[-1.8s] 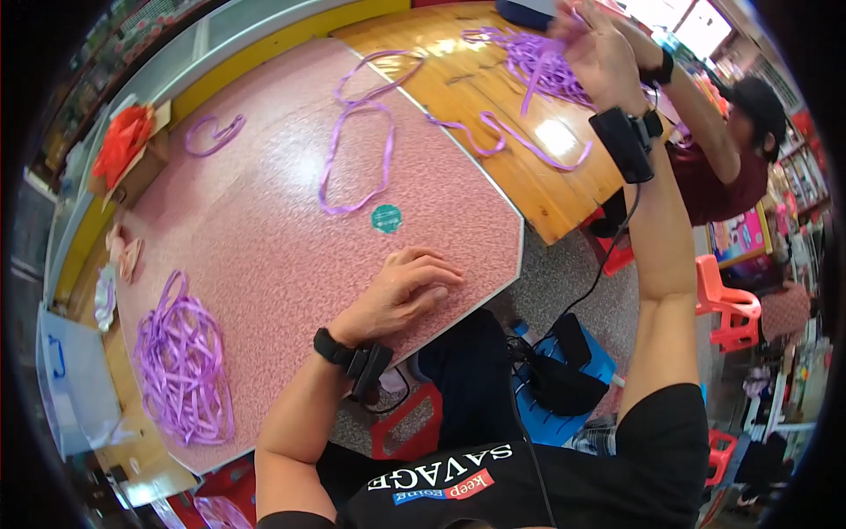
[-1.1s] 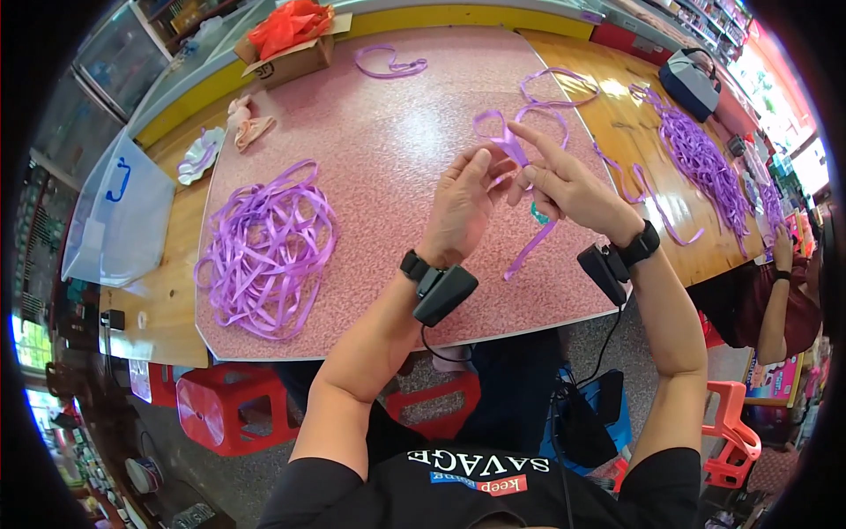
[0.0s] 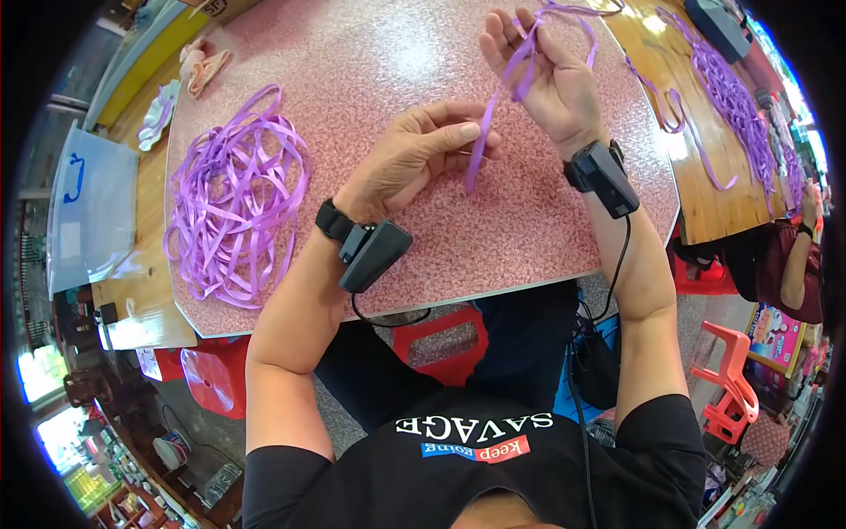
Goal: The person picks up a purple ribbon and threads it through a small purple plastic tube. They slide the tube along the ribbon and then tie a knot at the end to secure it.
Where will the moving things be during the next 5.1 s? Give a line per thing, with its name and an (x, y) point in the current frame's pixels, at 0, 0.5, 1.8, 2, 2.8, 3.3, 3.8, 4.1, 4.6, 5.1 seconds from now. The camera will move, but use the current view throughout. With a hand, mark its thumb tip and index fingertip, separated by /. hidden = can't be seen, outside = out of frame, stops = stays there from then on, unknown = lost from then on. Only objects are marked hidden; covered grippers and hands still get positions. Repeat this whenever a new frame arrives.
purple satin ribbon: (518, 60) (507, 75) (456, 78) (456, 78) (445, 103) (433, 103) (384, 102) (438, 77) (421, 78) (464, 90)
left hand: (475, 124)/(489, 116) (487, 136)/(489, 132) (447, 103)/(465, 111) (449, 103)/(467, 109) (400, 76)/(416, 118) (375, 77)/(380, 94) (344, 72)/(392, 57) (355, 90)/(386, 62) (388, 87)/(403, 74) (412, 85)/(427, 70)
right hand: (545, 27)/(517, 12) (533, 38)/(502, 27) (477, 98)/(458, 92) (478, 101)/(466, 96) (462, 85)/(455, 70) (437, 84)/(447, 78) (433, 74)/(442, 66) (461, 47)/(467, 40) (435, 59)/(446, 58) (509, 56)/(480, 70)

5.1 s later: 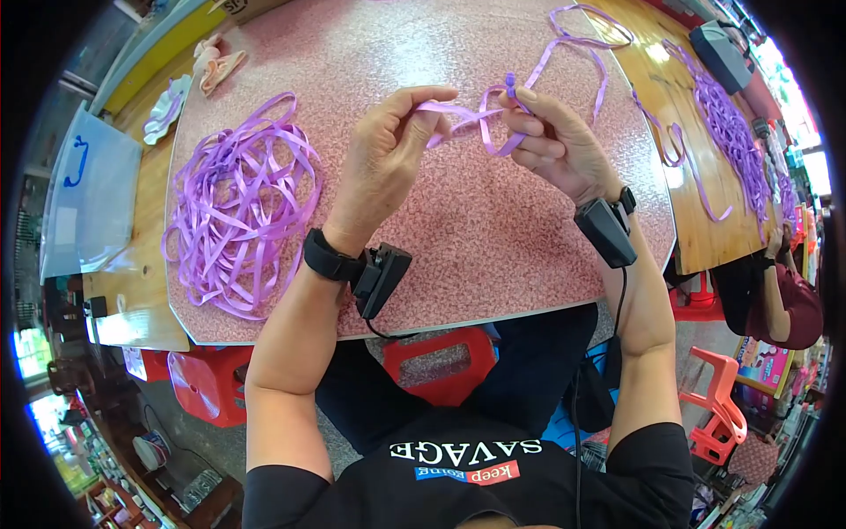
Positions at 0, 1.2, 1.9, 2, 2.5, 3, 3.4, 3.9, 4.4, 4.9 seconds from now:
purple satin ribbon: (484, 119) (479, 155) (476, 156) (475, 156) (474, 160) (475, 159) (475, 159) (477, 166) (470, 168) (478, 165)
left hand: (435, 110)/(450, 96) (461, 125)/(453, 145) (455, 129)/(465, 124) (453, 127)/(463, 125) (462, 133)/(462, 130) (454, 126)/(448, 118) (466, 133)/(460, 121) (465, 136)/(461, 135) (478, 146)/(481, 143) (480, 150)/(483, 147)
right hand: (529, 89)/(501, 101) (516, 101)/(482, 110) (508, 116)/(479, 106) (507, 117)/(480, 108) (508, 120)/(483, 114) (498, 128)/(477, 110) (493, 131)/(477, 111) (488, 134)/(479, 116) (492, 121)/(470, 116) (509, 109)/(476, 113)

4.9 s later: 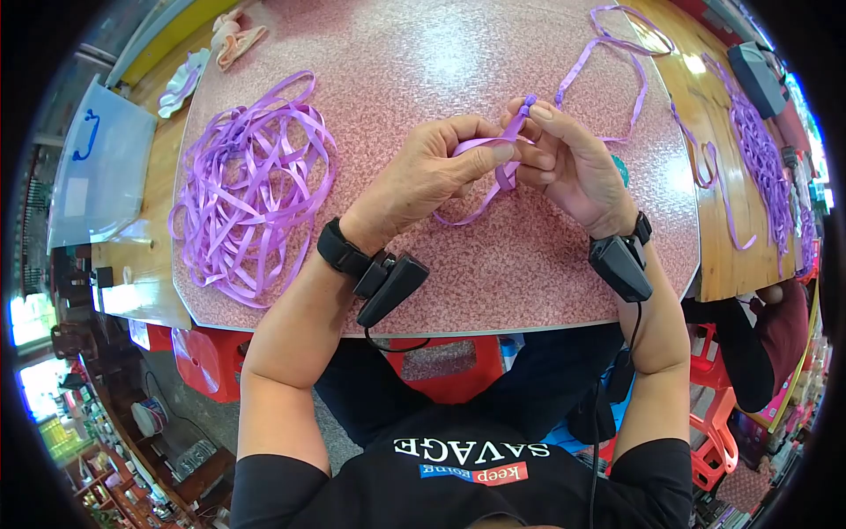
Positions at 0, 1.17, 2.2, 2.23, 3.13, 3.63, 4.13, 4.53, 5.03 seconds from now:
purple satin ribbon: (505, 165) (541, 128) (474, 250) (473, 251) (514, 252) (517, 268) (524, 274) (506, 231) (533, 304)
left hand: (509, 150)/(512, 146) (424, 72)/(448, 75) (585, 300)/(593, 292) (583, 303)/(592, 293) (578, 334)/(580, 316) (497, 265)/(507, 237) (546, 261)/(550, 216) (432, 153)/(428, 142) (527, 286)/(520, 274)
right hand: (544, 108)/(508, 108) (687, 101)/(649, 67) (625, 293)/(588, 260) (623, 294)/(581, 262) (680, 289)/(662, 275) (685, 248)/(674, 239) (684, 245)/(672, 238) (646, 193)/(631, 181) (536, 250)/(508, 230)

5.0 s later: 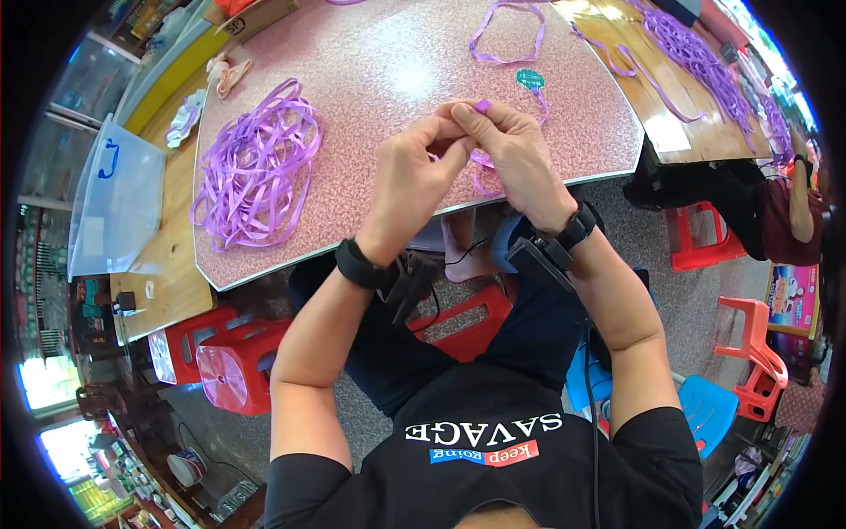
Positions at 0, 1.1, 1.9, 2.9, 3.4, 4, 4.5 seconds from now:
purple satin ribbon: (481, 159) (473, 218) (466, 191) (466, 175) (470, 174) (488, 152) (503, 151)
left hand: (468, 142)/(463, 141) (420, 195)/(419, 186) (437, 172)/(444, 160) (446, 157)/(450, 147) (449, 152)/(453, 141) (453, 144)/(447, 120) (448, 151)/(448, 138)
right hand: (460, 110)/(441, 112) (447, 188)/(443, 188) (447, 143)/(445, 152) (467, 133)/(454, 124) (467, 143)/(456, 130) (473, 143)/(474, 131) (466, 138)/(465, 139)

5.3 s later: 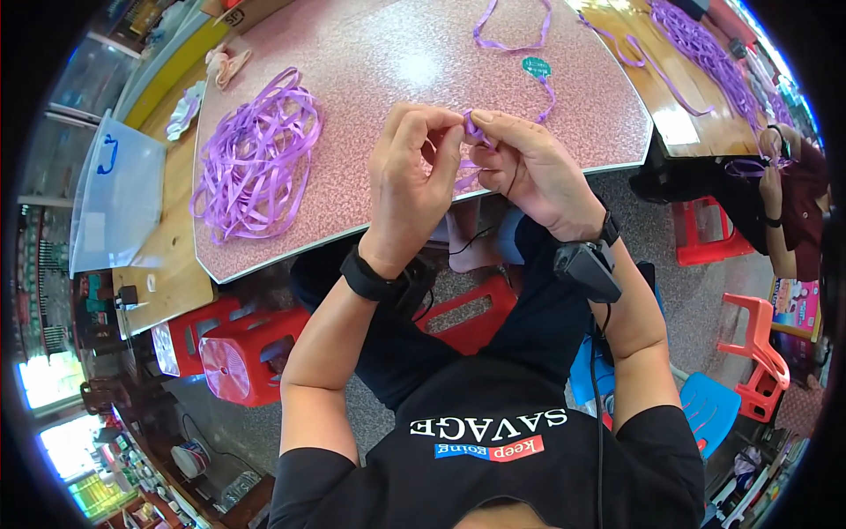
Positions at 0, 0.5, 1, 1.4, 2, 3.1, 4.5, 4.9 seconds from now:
purple satin ribbon: (469, 169) (477, 170) (478, 163) (486, 160) (490, 155) (487, 166) (494, 155) (496, 151)
left hand: (460, 130)/(457, 120) (464, 134)/(467, 123) (455, 132)/(450, 125) (458, 133)/(454, 126) (460, 132)/(456, 126) (445, 126)/(443, 119) (414, 91)/(413, 86) (414, 94)/(413, 88)
right hand: (489, 113)/(471, 120) (488, 114)/(476, 129) (476, 132)/(463, 126) (473, 128)/(465, 122) (479, 126)/(475, 114) (460, 118)/(459, 113) (434, 85)/(439, 77) (437, 86)/(441, 81)

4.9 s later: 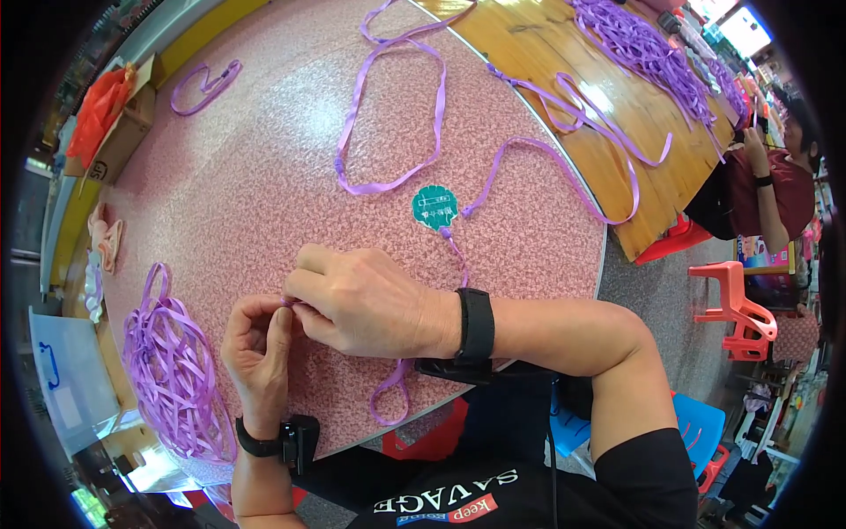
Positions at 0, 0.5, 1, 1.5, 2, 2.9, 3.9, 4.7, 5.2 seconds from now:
purple satin ribbon: (400, 370) (400, 371) (399, 369) (389, 373) (395, 367) (394, 367) (395, 361) (401, 359) (399, 353)
left hand: (284, 313)/(280, 303) (278, 317)/(275, 303) (281, 300)/(288, 296) (275, 300)/(288, 289) (285, 297)/(292, 288) (291, 293)/(296, 281) (282, 286)/(292, 279) stops
right hand: (302, 308)/(306, 297) (295, 311)/(302, 296) (309, 299)/(297, 288) (304, 297)/(291, 290) (312, 282)/(298, 280) (310, 276)/(298, 273) (310, 276)/(285, 267) (306, 269)/(301, 261) (303, 274)/(299, 266)

